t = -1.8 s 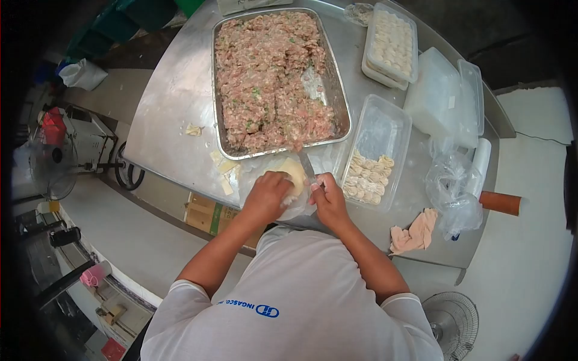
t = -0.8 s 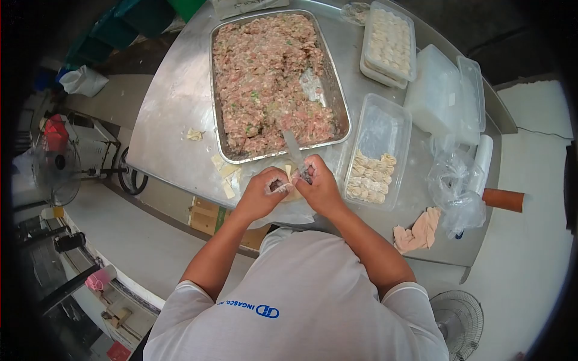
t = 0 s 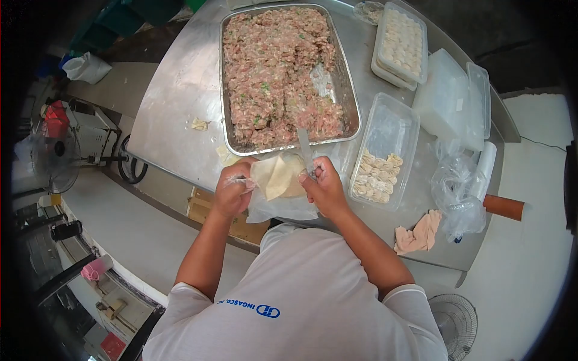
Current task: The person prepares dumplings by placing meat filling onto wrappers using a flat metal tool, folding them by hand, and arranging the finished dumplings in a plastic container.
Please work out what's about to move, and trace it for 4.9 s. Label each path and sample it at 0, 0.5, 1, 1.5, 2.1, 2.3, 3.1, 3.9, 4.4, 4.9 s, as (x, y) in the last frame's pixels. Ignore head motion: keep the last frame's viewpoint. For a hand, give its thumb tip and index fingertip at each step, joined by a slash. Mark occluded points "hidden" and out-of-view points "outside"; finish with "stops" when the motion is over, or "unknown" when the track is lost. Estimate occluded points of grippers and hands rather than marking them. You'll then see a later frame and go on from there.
flat metal spreading knife: (306, 151) (301, 156) (292, 155) (292, 159) (339, 184) (375, 183) (431, 186) (394, 160) (337, 134) (323, 127)
dumpling wrapper: (273, 176) (268, 166) (266, 145) (263, 151) (297, 168) (318, 159) (396, 158) hidden hidden hidden
dumpling wrapper: hidden hidden hidden hidden hidden hidden hidden (312, 182) (286, 173) (260, 165)
left hand: (248, 182)/(250, 181) (259, 162)/(253, 152) (239, 132)/(262, 119) (248, 129)/(268, 124) (308, 173)/(308, 160) (339, 161)/(336, 159) (393, 157)/(401, 153) (301, 181)/(315, 168) (282, 174)/(282, 162) (265, 160)/(270, 151)
right hand: (299, 176)/(308, 167) (296, 178)/(305, 167) (323, 174)/(318, 159) (327, 178)/(319, 165) (370, 203)/(368, 192) (365, 202)/(367, 196) (407, 190)/(408, 189) (405, 180)/(404, 165) (372, 130)/(368, 133) (353, 129)/(348, 129)

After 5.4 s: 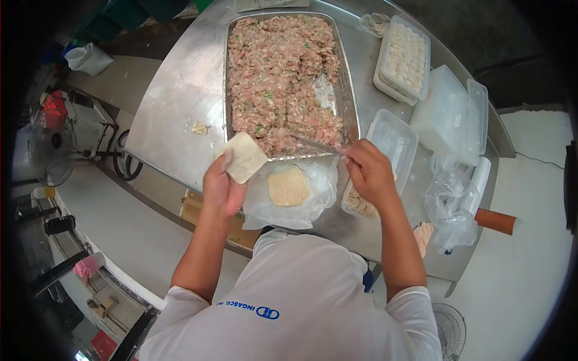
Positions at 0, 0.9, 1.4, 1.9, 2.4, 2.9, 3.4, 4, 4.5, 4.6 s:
flat metal spreading knife: (316, 144) (303, 158) (347, 133) (300, 165) (343, 197) (411, 199) (416, 197) (409, 192) (340, 136) (337, 145)
dumpling wrapper: (243, 157) (260, 151) (247, 148) (268, 149) (297, 175) (372, 204) (384, 170) hidden hidden hidden
left hand: (226, 146)/(240, 136) (245, 141)/(257, 126) (223, 132)/(244, 122) (252, 131)/(273, 126) (305, 180)/(305, 167) (385, 203)/(385, 199) (379, 171)/(390, 167) (374, 171)/(393, 166) (286, 199)/(296, 189) (287, 201)/(296, 192)
right hand: (348, 158)/(342, 151) (341, 186)/(335, 171) (375, 144)/(368, 134) (342, 190)/(334, 174) (372, 221)/(373, 209) (382, 211)/(378, 204) (395, 206)/(397, 201) (391, 206)/(391, 202) (367, 151)/(362, 146) (356, 151)/(352, 149)

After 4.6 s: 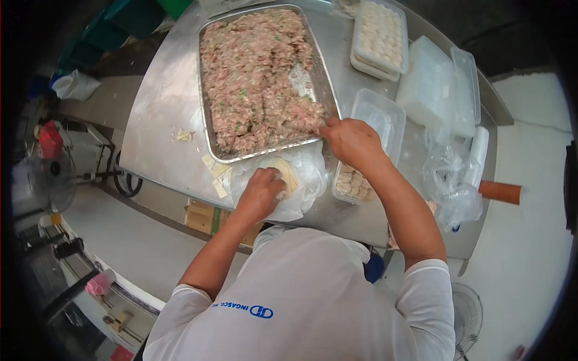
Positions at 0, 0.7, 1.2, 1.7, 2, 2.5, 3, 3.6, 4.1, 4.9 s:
flat metal spreading knife: (316, 131) (293, 137) (286, 140) (264, 162) (295, 136) (250, 156) (266, 168) (345, 166) (403, 166) (405, 168)
dumpling wrapper: (284, 177) (252, 172) (225, 162) (233, 157) (208, 159) (223, 155) (241, 163) (301, 170) (365, 188) hidden
left hand: (276, 194)/(283, 184) (245, 164)/(250, 161) (205, 156)/(214, 143) (218, 150)/(231, 139) (189, 152)/(198, 139) (205, 145)/(218, 134) (257, 171)/(247, 145) (317, 161)/(320, 165) (365, 192)/(380, 181) (357, 146)/(367, 144)
right hand: (337, 134)/(333, 133) (325, 129)/(321, 130) (316, 135)/(313, 135) (314, 164)/(300, 157) (314, 132)/(308, 132) (299, 157)/(285, 149) (316, 182)/(303, 171) (324, 196)/(327, 194) (376, 185)/(374, 180) (382, 182)/(385, 177)

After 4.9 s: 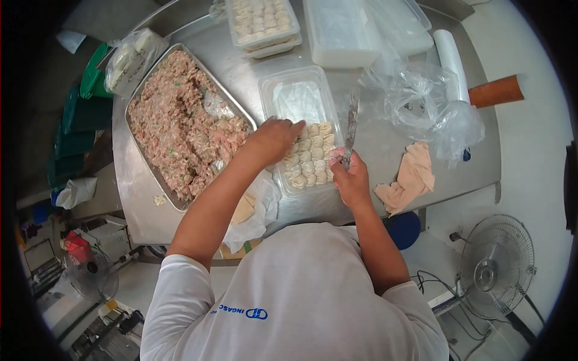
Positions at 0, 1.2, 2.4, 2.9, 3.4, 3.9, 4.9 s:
flat metal spreading knife: (350, 129) (217, 163) (202, 198) (205, 204) (281, 162) (338, 130) (360, 134)
dumpling wrapper: hidden (192, 216) (179, 202) (173, 211) (211, 193) (303, 169) (319, 120)
left hand: (285, 136)/(297, 127) (186, 210)/(185, 207) (169, 196)/(176, 183) (206, 207)/(185, 188) (237, 183)/(231, 180) (303, 166)/(304, 151) (308, 132)/(317, 113)
right hand: (330, 158)/(332, 150) (235, 142)/(236, 144) (235, 190)/(221, 187) (242, 204)/(228, 197) (280, 197)/(283, 188) (317, 165)/(313, 161) (337, 161)/(338, 154)

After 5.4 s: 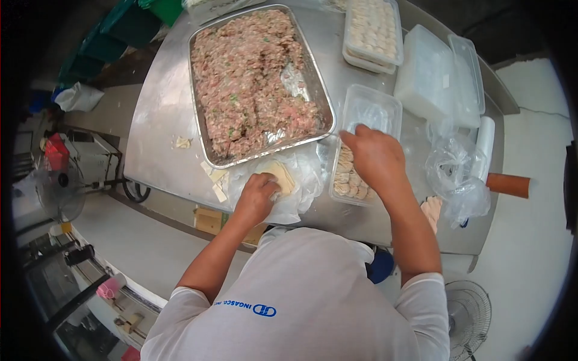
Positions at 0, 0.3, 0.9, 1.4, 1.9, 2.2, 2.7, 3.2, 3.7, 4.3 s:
flat metal spreading knife: (331, 134) (281, 139) (276, 140) (260, 148) (264, 160) (270, 158) (281, 153) (270, 172) (355, 170) (408, 167)
dumpling wrapper: (279, 179) (279, 178) (268, 180) (235, 190) (229, 156) (235, 156) (235, 155) (239, 163) (286, 165) (371, 172)
left hand: (272, 197)/(278, 184) (276, 196)/(279, 183) (262, 179)/(259, 172) (218, 183)/(228, 171) (220, 154)/(228, 138) (227, 150)/(232, 135) (213, 144)/(227, 132) (257, 171)/(249, 150) (304, 162)/(302, 161) (364, 174)/(381, 166)
right hand: (360, 145)/(353, 139) (315, 134)/(315, 139) (307, 133)/(299, 132) (288, 137)/(282, 137) (309, 168)/(295, 158) (313, 176)/(298, 164) (321, 170)/(308, 153) (319, 185)/(307, 171) (341, 196)/(345, 191) (382, 186)/(383, 177)

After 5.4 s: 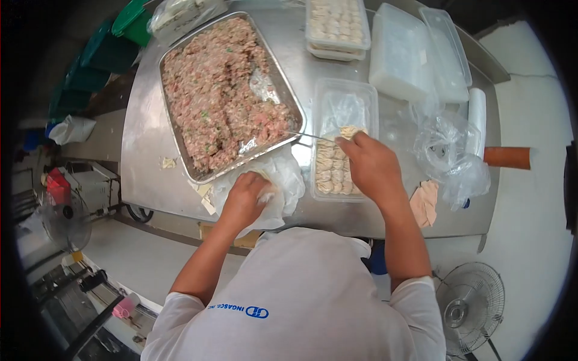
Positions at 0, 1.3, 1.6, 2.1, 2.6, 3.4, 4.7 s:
flat metal spreading knife: (313, 136) (247, 167) (259, 174) (244, 181) (243, 182) (356, 155) (393, 159)
dumpling wrapper: (265, 185) (248, 191) (199, 186) (211, 176) (212, 179) (314, 174) (344, 129)
left hand: (261, 197)/(269, 182) (244, 191)/(243, 185) (178, 182)/(192, 169) (198, 172)/(207, 157) (199, 170)/(210, 157) (329, 164)/(335, 160) (333, 130)/(346, 122)
right hand: (355, 154)/(346, 140) (254, 191)/(261, 176) (266, 196)/(270, 184) (288, 193)/(273, 182) (290, 193)/(279, 182) (324, 184)/(319, 175) (362, 177)/(363, 170)

